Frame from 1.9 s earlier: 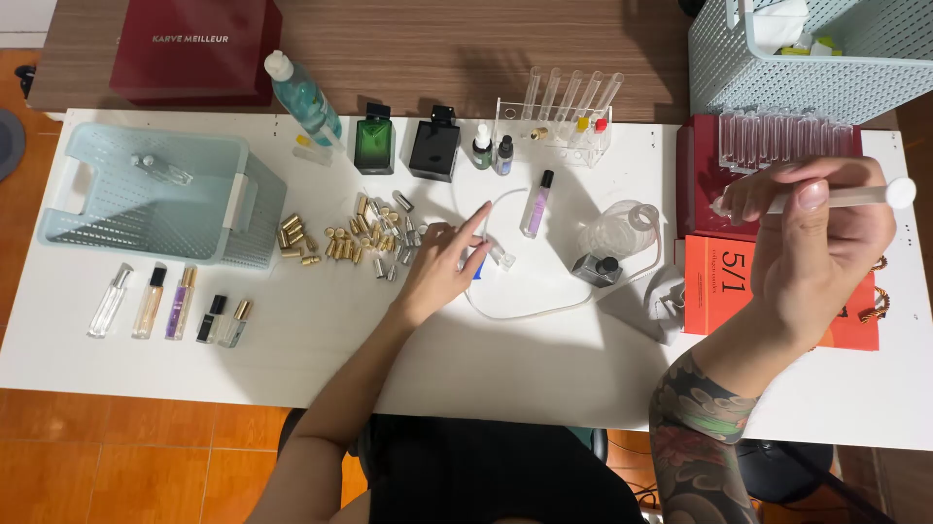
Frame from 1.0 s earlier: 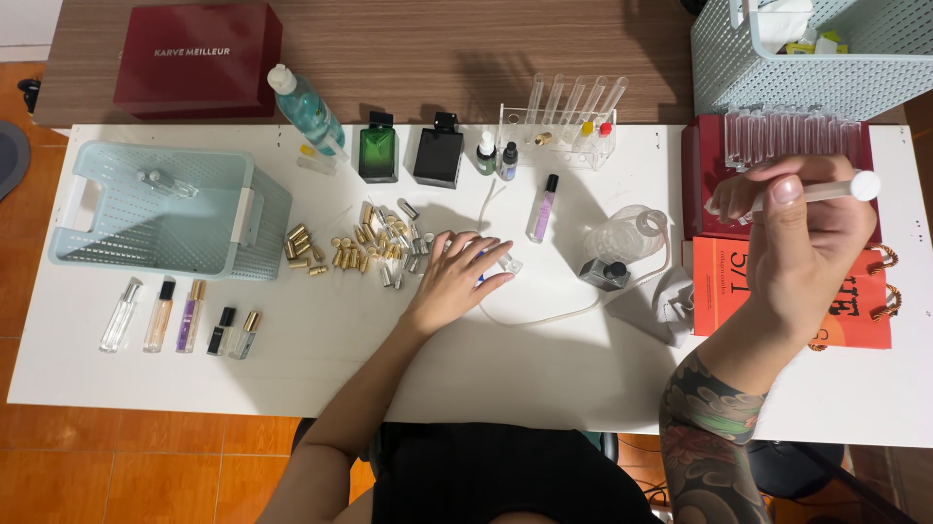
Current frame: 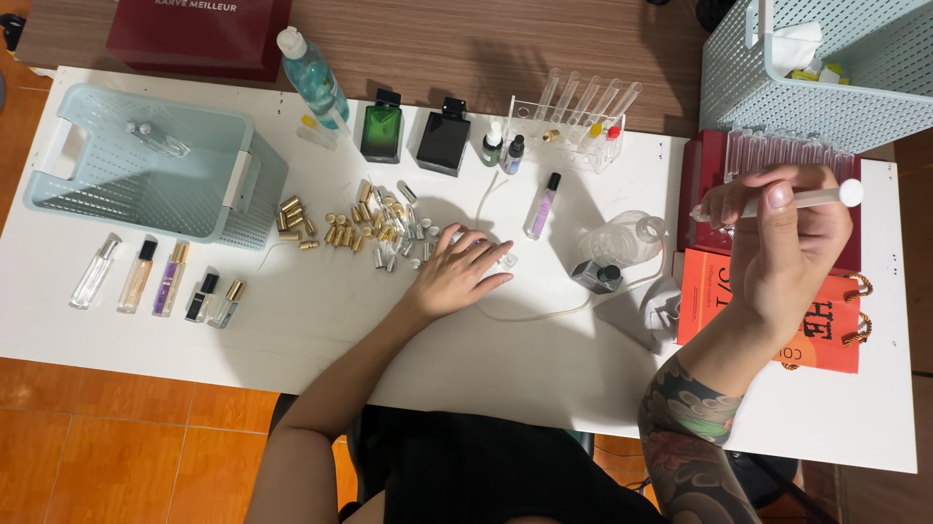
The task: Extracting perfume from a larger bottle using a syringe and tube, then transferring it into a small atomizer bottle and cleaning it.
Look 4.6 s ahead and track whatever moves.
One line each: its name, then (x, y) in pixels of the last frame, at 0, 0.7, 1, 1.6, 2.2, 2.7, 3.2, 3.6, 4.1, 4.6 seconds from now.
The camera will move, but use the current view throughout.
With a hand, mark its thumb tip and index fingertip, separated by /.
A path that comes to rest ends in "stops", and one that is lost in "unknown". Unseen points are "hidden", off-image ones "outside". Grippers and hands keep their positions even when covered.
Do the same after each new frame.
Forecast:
plastic syringe with white plunger: (773, 204) (778, 197) (780, 198) (779, 195) (739, 184) (743, 189) (756, 206) (778, 230) (705, 217) (688, 217)
small clear glass atomizer bottle: (506, 261) (506, 261) (506, 261) (507, 263) (600, 222) (588, 223) (577, 227) (579, 230) (589, 239) (591, 240)
left hand: (509, 279)/(509, 242) (508, 274)/(511, 246) (511, 276)/(513, 247) (514, 278)/(511, 257) (578, 254)/(585, 213) (567, 259)/(577, 213) (571, 261)/(577, 217) (577, 263)/(584, 219) (585, 270)/(594, 232) (586, 272)/(592, 232)
right hand: (776, 190)/(753, 205) (860, 200)/(764, 216) (900, 228)/(774, 241) (878, 190)/(773, 233) (799, 155)/(739, 191) (795, 164)/(743, 196) (814, 180)/(761, 220) (902, 219)/(795, 259) (790, 189)/(738, 234) (771, 186)/(721, 235)

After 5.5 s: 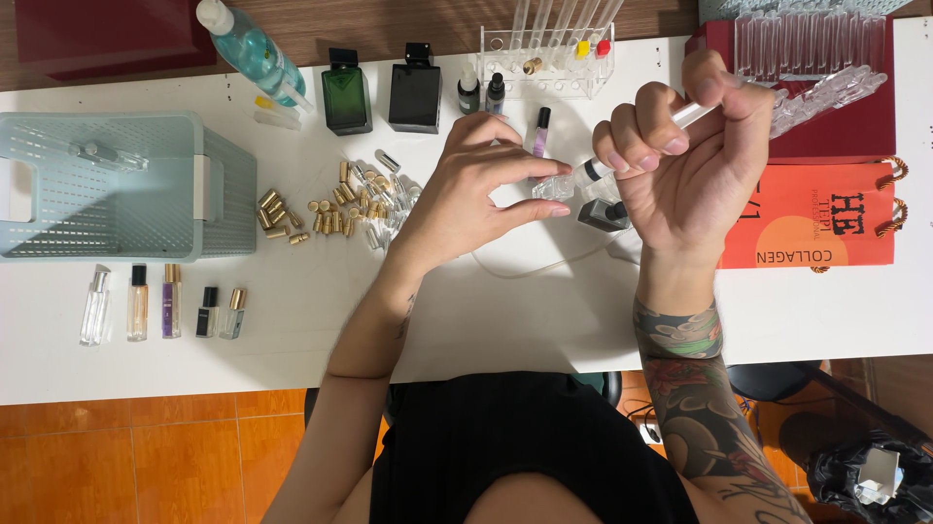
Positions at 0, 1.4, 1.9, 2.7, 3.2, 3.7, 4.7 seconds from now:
plastic syringe with white plunger: (653, 137) (640, 143) (641, 147) (598, 146) (782, 120) (783, 130) (797, 113)
small clear glass atomizer bottle: (551, 188) (547, 192) (543, 191) (517, 178) (485, 204) (488, 204) (498, 218)
left hand: (562, 217)/(562, 173) (560, 218)/(559, 173) (559, 218)/(558, 171) (537, 200)/(525, 159) (500, 216)/(497, 195) (501, 215)/(496, 195) (487, 136)/(492, 125)
right hand: (733, 80)/(701, 132) (705, 98)/(702, 123) (705, 101)/(694, 127) (591, 152)/(629, 104) (832, 116)/(804, 92) (862, 123)/(801, 98) (843, 114)/(914, 35)

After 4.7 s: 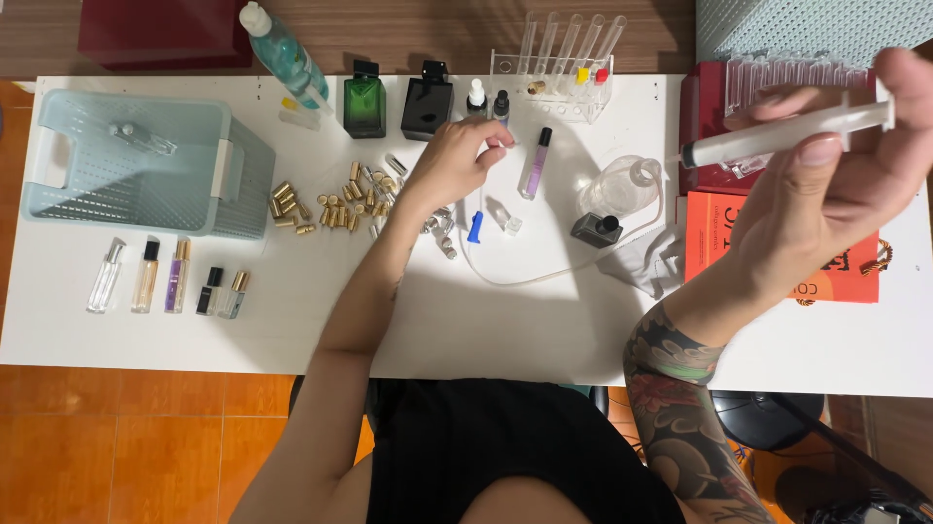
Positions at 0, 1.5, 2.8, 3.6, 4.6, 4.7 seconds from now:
plastic syringe with white plunger: (780, 135) (587, 192) (626, 210) (734, 198) (755, 189) (752, 191)
clear flexible tube with blue clamp: (499, 284) (380, 247) (392, 247) (467, 247) (473, 239) (470, 237)
left hand: (500, 151)/(506, 141) (488, 171)/(480, 160) (499, 214)/(491, 182) (522, 223)/(529, 212) (524, 232)/(537, 200) (523, 232)/(539, 194)
right hand: (819, 136)/(880, 74) (564, 197)/(574, 172) (607, 215)/(621, 195) (716, 196)/(733, 174) (739, 186)/(752, 165) (731, 188)/(747, 169)

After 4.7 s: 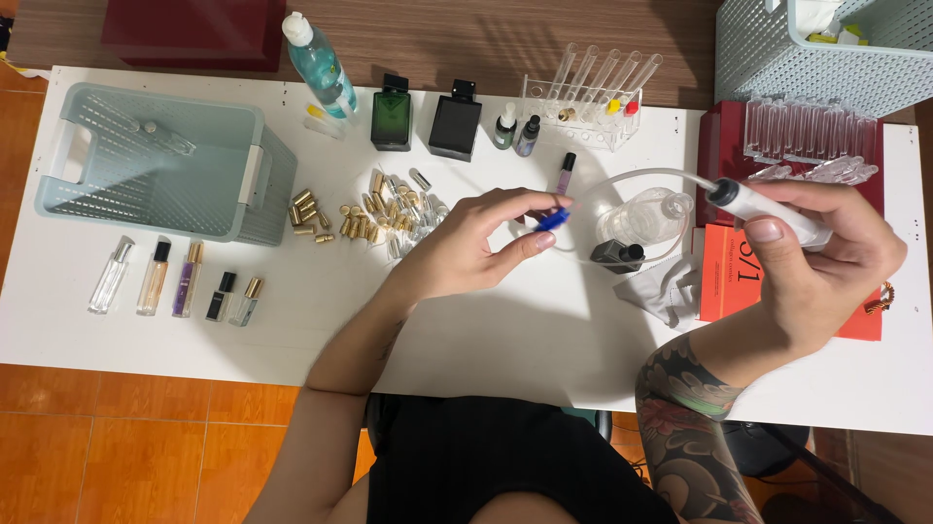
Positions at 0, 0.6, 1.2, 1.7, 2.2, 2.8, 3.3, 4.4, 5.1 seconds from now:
plastic syringe with white plunger: (776, 215) (600, 223) (593, 224) (579, 241) (575, 255) (577, 260) (586, 262) (813, 359) (692, 234)
clear flexible tube with blue clamp: (544, 234) (494, 230) (496, 209) (499, 182) (508, 197) (511, 201) (510, 205) (587, 320) (558, 341)
left hand: (550, 239)/(567, 204) (574, 231)/(592, 209) (573, 208)/(609, 197) (557, 203)/(591, 226) (552, 194)/(582, 222) (556, 192)/(584, 224) (565, 198)/(593, 226) (572, 397)/(608, 387) (569, 277)/(569, 273)
right hand: (757, 211)/(770, 194) (593, 222)/(598, 188) (603, 260)/(614, 264) (580, 277)/(585, 280) (575, 304)/(583, 310) (575, 322)/(581, 327) (589, 326)/(599, 334) (908, 414)/(872, 351) (685, 241)/(667, 248)

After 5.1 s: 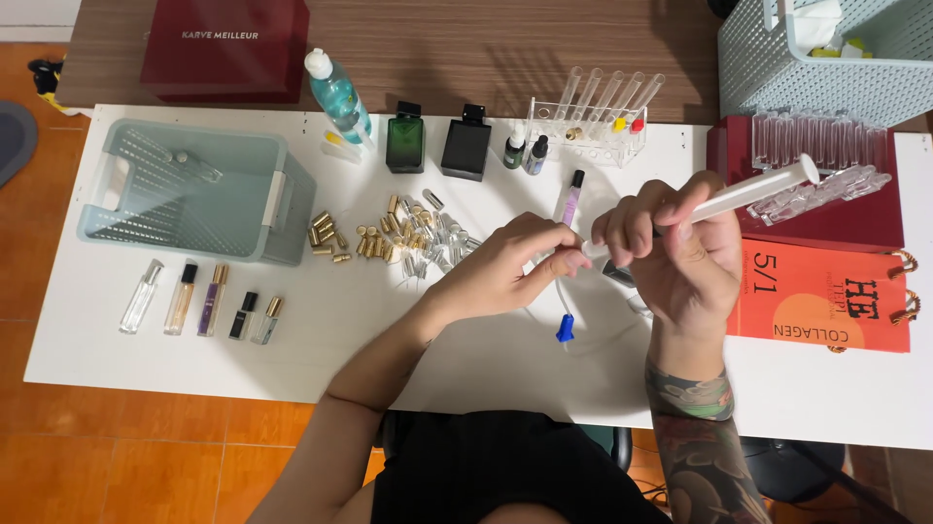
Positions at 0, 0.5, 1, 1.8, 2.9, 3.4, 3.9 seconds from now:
plastic syringe with white plunger: (692, 213) (693, 183) (703, 203) (683, 196) (588, 251) stops
clear flexible tube with blue clamp: (567, 326) (555, 315) (549, 294) (559, 294) (529, 280) (532, 246) (540, 237)
left hand: (577, 265)/(577, 261) (571, 246)/(573, 249) (575, 248)/(581, 247) (577, 236)/(583, 240) (464, 160)/(484, 178) (472, 172)/(494, 151) (525, 214)/(528, 207)
right hand: (686, 220)/(669, 229) (709, 186)/(672, 210) (850, 201)/(716, 235) (799, 165)/(710, 224) (533, 313)/(526, 226) (552, 275)/(541, 250) (550, 272)/(541, 238)

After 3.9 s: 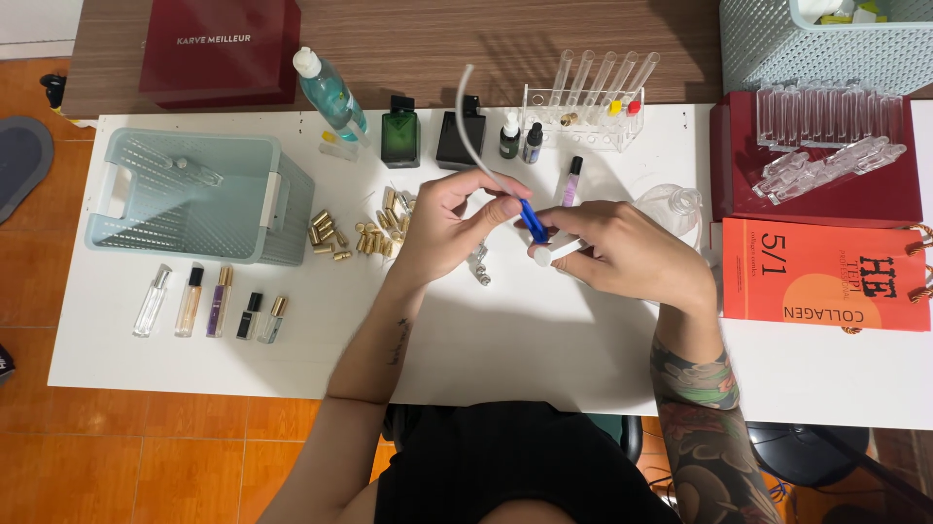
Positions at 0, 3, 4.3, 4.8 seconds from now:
plastic syringe with white plunger: (590, 240) (523, 262) (566, 264) (598, 263)
clear flexible tube with blue clamp: (535, 227) (472, 279) (527, 299) (530, 269)
left hand: (517, 205)/(521, 198) (363, 497)/(364, 492) (520, 271)/(529, 246) (530, 233)/(537, 218)
right hand: (548, 263)/(538, 228) (499, 271)/(517, 261) (528, 270)/(536, 260) (557, 263)/(556, 240)

